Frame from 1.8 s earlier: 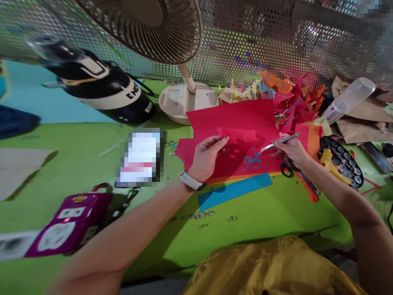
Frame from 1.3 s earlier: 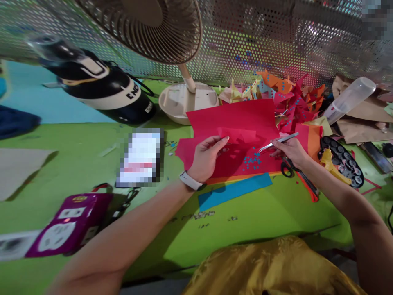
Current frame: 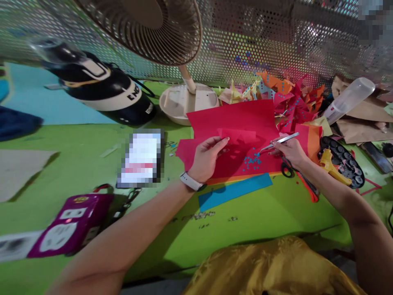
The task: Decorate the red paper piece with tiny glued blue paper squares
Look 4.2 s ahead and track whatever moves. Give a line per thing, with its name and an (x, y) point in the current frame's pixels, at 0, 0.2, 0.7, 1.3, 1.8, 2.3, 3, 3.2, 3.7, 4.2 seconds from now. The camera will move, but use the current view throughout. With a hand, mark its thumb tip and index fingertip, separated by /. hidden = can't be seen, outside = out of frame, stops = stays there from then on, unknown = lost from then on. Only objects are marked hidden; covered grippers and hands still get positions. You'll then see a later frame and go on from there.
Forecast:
metal tweezers: (279, 142) (283, 139) (273, 133) (270, 135) (271, 135) (271, 138) (269, 139) (270, 138) (274, 134) (265, 140)
small red paper strip: (238, 135) (238, 135) (245, 142) (247, 146) (247, 145) (247, 146) (247, 146) (247, 146) (247, 146) (247, 152)
tiny blue paper square: (259, 153) (261, 150) (241, 141) (239, 142) (239, 141) (238, 142) (238, 142) (239, 142) (241, 142) (246, 148)
left hand: (228, 140)/(225, 139) (228, 140)/(225, 139) (236, 147)/(233, 148) (240, 150)/(237, 151) (240, 151)/(237, 151) (241, 151)/(238, 150) (241, 151)/(238, 151) (241, 152)/(238, 152) (241, 151)/(237, 151) (246, 157)/(243, 158)
right hand: (270, 142)/(273, 144) (273, 140)/(275, 141) (263, 130)/(264, 131) (259, 133)/(260, 134) (260, 135)/(260, 135) (259, 137)/(259, 137) (257, 139)/(257, 138) (258, 138)/(258, 137) (266, 131)/(266, 129) (251, 146)/(248, 136)

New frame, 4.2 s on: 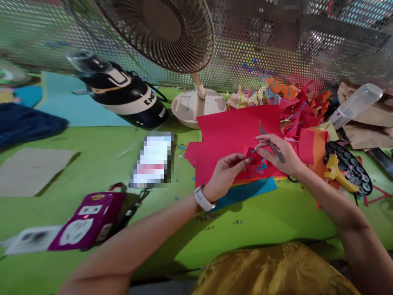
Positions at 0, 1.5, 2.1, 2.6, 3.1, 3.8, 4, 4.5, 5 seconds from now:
metal tweezers: (271, 144) (264, 151) (271, 144) (260, 162) (258, 167) (260, 169) (259, 170) (263, 165) (273, 145)
small red paper strip: (254, 156) (247, 158) (252, 159) (246, 180) (250, 190) (250, 192) (249, 193) (248, 187) (252, 156)
tiny blue paper square: (252, 152) hidden (252, 154) (246, 180) (247, 187) (248, 189) (248, 191) (247, 184) (253, 152)
left hand: (252, 160)/(249, 161) (249, 158)/(243, 160) (230, 144)/(240, 146) (247, 155)/(246, 159) (241, 147)/(239, 149) (235, 137)/(236, 149) (238, 141)/(234, 148) (217, 128)/(209, 116) (237, 145)/(241, 152)
right hand: (257, 150)/(255, 140) (253, 159)/(249, 148) (259, 157)/(254, 143) (254, 179)/(245, 171) (255, 186)/(246, 181) (257, 188)/(247, 181) (256, 191)/(246, 186) (257, 182)/(250, 176) (260, 156)/(257, 145)

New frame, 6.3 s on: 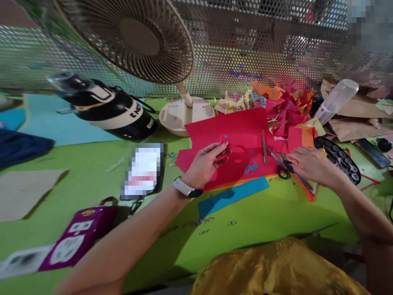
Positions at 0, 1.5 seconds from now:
small red paper strip: (238, 142) (234, 155)
tiny blue paper square: (226, 136) (222, 152)
left hand: (228, 145)/(225, 144) (224, 161)/(224, 160)
right hand: (293, 162)/(286, 159) (325, 167)/(329, 157)

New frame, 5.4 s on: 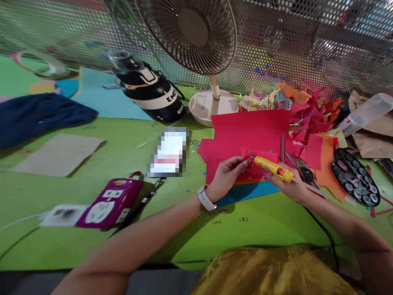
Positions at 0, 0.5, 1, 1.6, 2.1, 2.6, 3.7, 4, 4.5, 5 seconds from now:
metal tweezers: (282, 147) (282, 147) (282, 147) (282, 147) (282, 147) (282, 147) (287, 150) (301, 143) (298, 152) (302, 158)
small red paper strip: (255, 160) (255, 160) (255, 160) (255, 160) (256, 156) (252, 151) (255, 154) stops
yellow hot glue gun: hidden hidden (274, 169) (274, 169) (301, 159) (349, 172) (350, 180) stops
tiny blue paper square: (250, 152) (250, 152) (250, 152) (250, 152) (246, 150) (241, 145) (245, 148) stops
left hand: (250, 162)/(249, 163) (251, 162)/(250, 163) (251, 162)/(250, 164) (251, 163)/(250, 163) (247, 161)/(246, 161) (243, 156)/(240, 155) (246, 157)/(245, 158) stops

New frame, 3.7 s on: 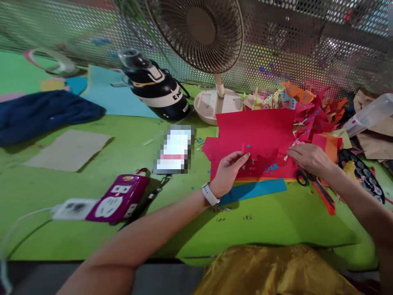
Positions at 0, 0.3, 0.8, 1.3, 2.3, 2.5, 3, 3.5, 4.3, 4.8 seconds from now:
metal tweezers: (291, 149) (307, 143) (303, 152) (307, 157) (300, 161) stops
right hand: (293, 155)/(287, 155) (306, 147)/(306, 143) (298, 151)/(298, 148) (291, 159)/(290, 158) (286, 162)/(284, 161) stops

